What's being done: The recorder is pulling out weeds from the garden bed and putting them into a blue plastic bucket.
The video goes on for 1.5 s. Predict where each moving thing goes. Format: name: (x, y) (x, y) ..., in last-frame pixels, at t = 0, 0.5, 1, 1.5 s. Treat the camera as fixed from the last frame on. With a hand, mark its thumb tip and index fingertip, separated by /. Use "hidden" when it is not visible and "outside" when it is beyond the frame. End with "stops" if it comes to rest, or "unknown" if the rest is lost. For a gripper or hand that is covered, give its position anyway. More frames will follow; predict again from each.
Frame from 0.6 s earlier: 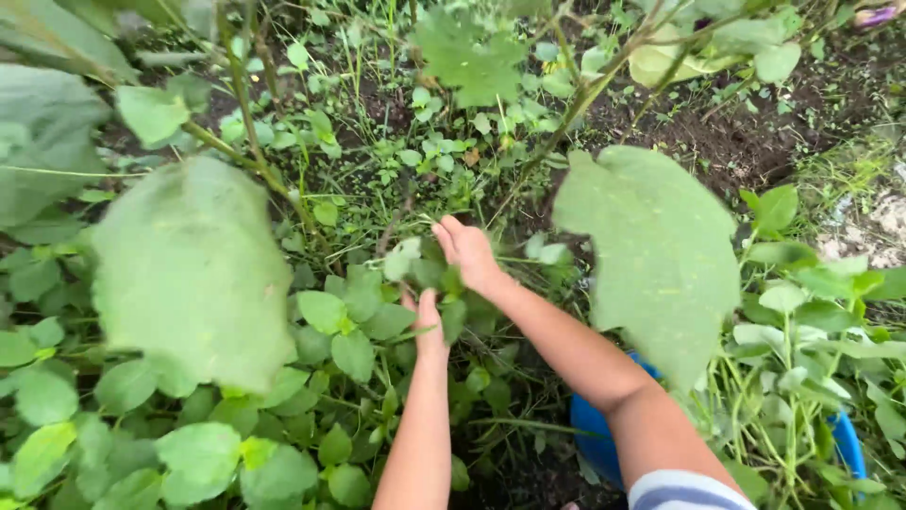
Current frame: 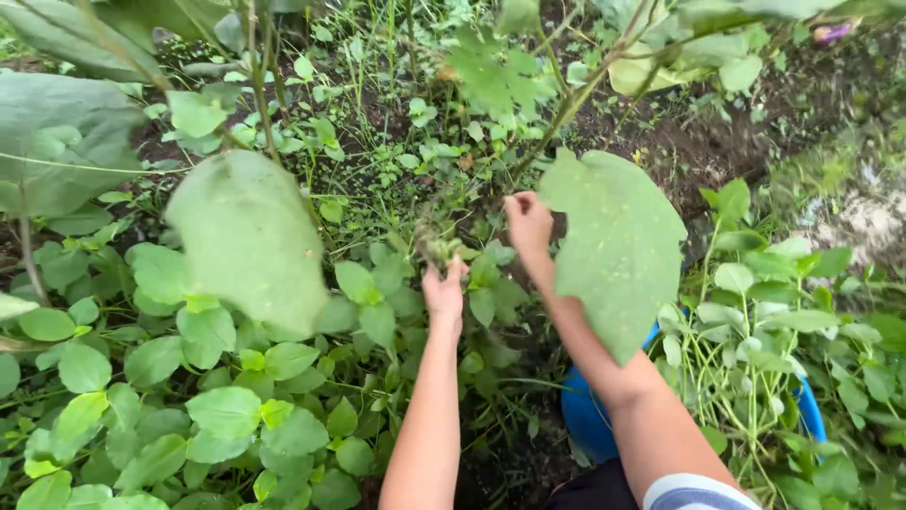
bunch of leafy green weeds: (446, 258) (453, 271) (450, 277) (418, 315)
left hand: (460, 260)/(461, 258) (452, 263)/(453, 260) (448, 265)/(451, 261) (404, 295)/(399, 294)
right hand: (504, 199)/(505, 205) (521, 188)/(516, 191) (518, 186)/(530, 180) (614, 109)/(625, 101)

